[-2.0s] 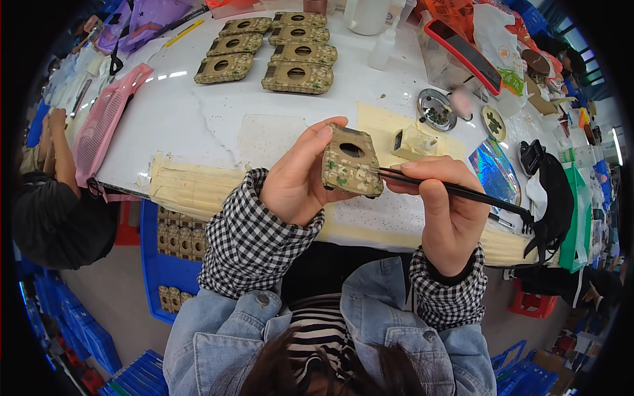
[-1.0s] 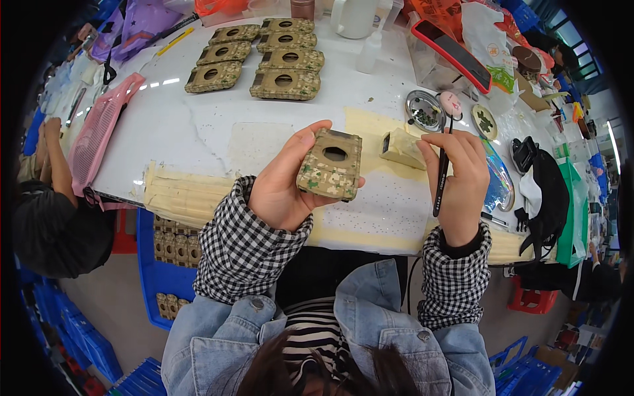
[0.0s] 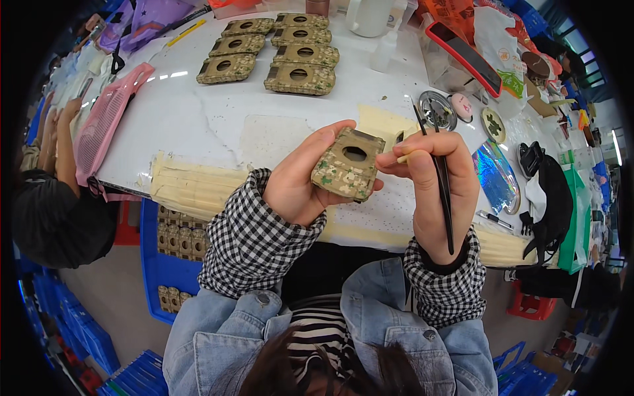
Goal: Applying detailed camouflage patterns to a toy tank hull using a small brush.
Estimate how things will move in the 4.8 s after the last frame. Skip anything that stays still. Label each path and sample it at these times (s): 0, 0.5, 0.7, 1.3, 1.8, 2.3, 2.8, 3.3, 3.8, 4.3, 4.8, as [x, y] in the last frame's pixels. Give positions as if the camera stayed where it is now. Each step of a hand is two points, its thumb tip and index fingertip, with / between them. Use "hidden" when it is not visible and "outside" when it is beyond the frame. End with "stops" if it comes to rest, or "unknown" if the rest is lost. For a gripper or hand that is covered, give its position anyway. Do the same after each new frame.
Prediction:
camouflage toy tank hull: [349, 164] [349, 164] [346, 165] [328, 148] [330, 150] [330, 150] [331, 150] [331, 150] [332, 150] [339, 152] [344, 163]
black tweezers: [442, 178] [466, 178] [494, 175] [454, 211] [418, 189] [416, 187] [416, 186] [417, 186] [418, 186] [452, 185] [455, 173]
thin applicator brush with taped handle: [401, 159] [429, 153] [468, 140] [440, 149] stops
left hand: [328, 133]/[358, 126] [326, 134]/[357, 124] [322, 132]/[352, 123] [299, 123]/[328, 112] [298, 123]/[328, 113] unknown
right hand: [412, 153]/[408, 150] [444, 145]/[434, 142] [481, 140]/[479, 141] [429, 200]/[449, 164] [391, 184]/[388, 180] [389, 184]/[384, 179] [390, 183]/[386, 179] [390, 183]/[386, 179] [393, 181]/[388, 178] [435, 177]/[421, 170] [415, 172]/[396, 165]

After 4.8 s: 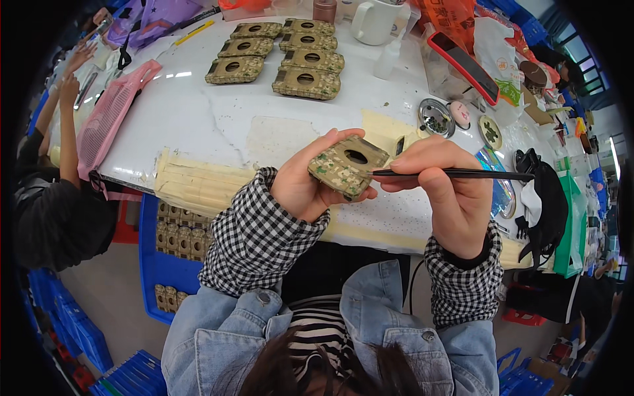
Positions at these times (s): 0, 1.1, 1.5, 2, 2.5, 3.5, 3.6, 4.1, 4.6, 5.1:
camouflage toy tank hull: [348, 165] [348, 168] [348, 168] [349, 164] [357, 171] [263, 129] [232, 126] [198, 118] [192, 113] [194, 114]
black tweezers: [454, 173] [448, 176] [448, 175] [510, 199] [441, 259] [510, 251] [504, 247] [500, 242] [494, 240] [492, 240]
left hand: [325, 128]/[363, 133] [326, 131]/[362, 133] [324, 131]/[361, 132] [326, 131]/[355, 125] [339, 135]/[359, 114] [225, 124]/[218, 95] [207, 125]/[191, 100] [180, 116]/[175, 103] [176, 113]/[165, 97] [207, 116]/[160, 90]
right hand: [417, 172]/[400, 166] [402, 179]/[392, 169] [407, 175]/[396, 165] [508, 195]/[489, 174] [399, 258]/[410, 224] [516, 226]/[510, 216] [510, 221]/[505, 211] [502, 214]/[497, 206] [496, 211]/[491, 205] [494, 211]/[490, 205]

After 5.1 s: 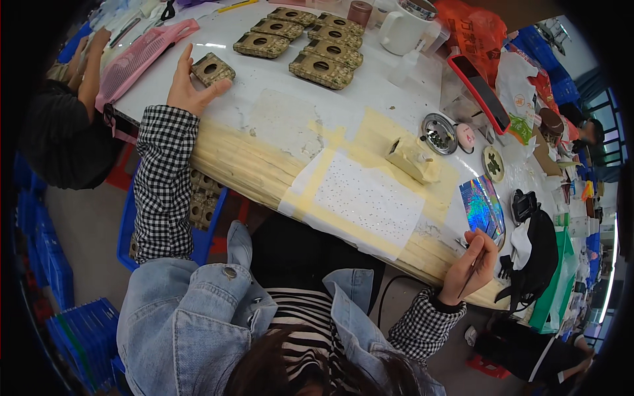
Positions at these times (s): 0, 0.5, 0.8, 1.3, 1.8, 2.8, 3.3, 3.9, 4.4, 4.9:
camouflage toy tank hull: [213, 71] [214, 71] [201, 66] stops
camouflage toy tank hull: [262, 45] [262, 45] [262, 45] [262, 48] [277, 116] [313, 183] [337, 117] [341, 127] [343, 130] [344, 132]
black tweezers: [472, 268] [469, 267] [468, 269] [467, 264] [474, 267] [442, 274] [447, 192] stops
left hand: [226, 80]/[191, 46] [226, 88]/[190, 47] [180, 94]/[158, 54] [248, 59]/[253, 42] [261, 140]/[267, 84] [277, 189]/[330, 134] [315, 103]/[344, 97] [330, 124]/[347, 108] [332, 128]/[347, 109] [336, 133]/[348, 110]
right hand: [480, 238]/[477, 232] [478, 237]/[476, 232] [477, 236]/[476, 231] [475, 234]/[474, 230] [475, 240]/[474, 235] [399, 259]/[427, 248] [433, 169]/[446, 158] stops

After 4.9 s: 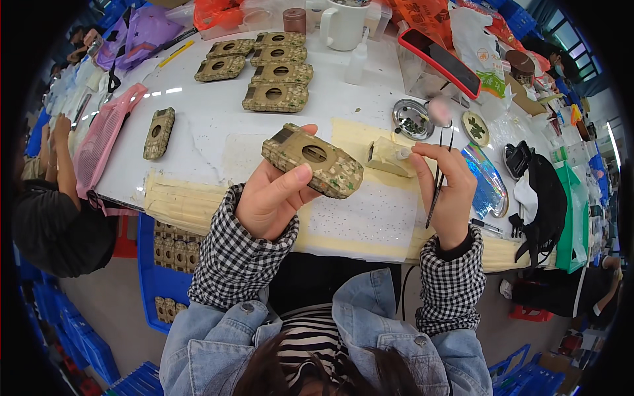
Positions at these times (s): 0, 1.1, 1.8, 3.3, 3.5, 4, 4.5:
black tweezers: [437, 181] [450, 60] [525, 156] [491, 363] [494, 311] [479, 204] [459, 180]
right hand: [415, 159]/[423, 151] [427, 68]/[447, 52] [523, 119]/[489, 114] unknown

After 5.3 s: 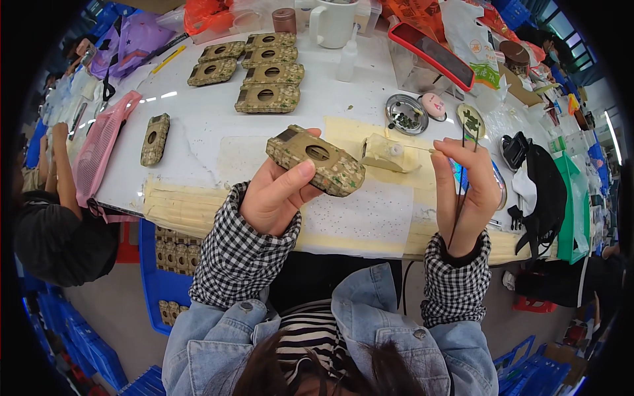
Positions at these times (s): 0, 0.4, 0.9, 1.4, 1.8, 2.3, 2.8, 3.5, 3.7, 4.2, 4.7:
black tweezers: [462, 188] [422, 187] [419, 187] [417, 186] [461, 181] [448, 183] [404, 211] [386, 198] stops
thin applicator brush with taped handle: [431, 149] [387, 164] [382, 166] [380, 167] [429, 145] [407, 151] stops
right hand: [434, 155]/[440, 146] [391, 166]/[389, 156] [385, 167]/[384, 159] [383, 166]/[383, 159] [439, 145]/[443, 143] [444, 166]/[441, 134] [371, 220]/[369, 204] [358, 205]/[361, 205] [358, 206]/[361, 206] [359, 204]/[362, 204] [359, 208]/[363, 209]

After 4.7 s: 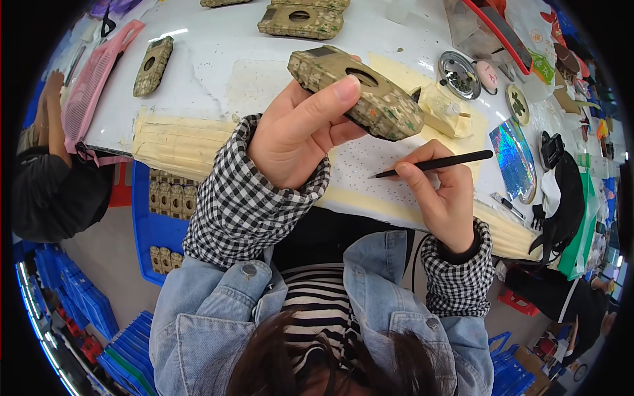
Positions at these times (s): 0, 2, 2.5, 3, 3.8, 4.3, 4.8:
camouflage toy tank hull: [357, 92] [358, 92] hidden hidden [371, 110] stops
black tweezers: [434, 163] [434, 163] [434, 163] [435, 163] [519, 147] [504, 141] hidden
right hand: [399, 167]/[402, 169] [400, 167]/[402, 169] [400, 167]/[400, 169] [401, 166]/[401, 169] [496, 128]/[480, 126] [462, 126]/[457, 124] unknown

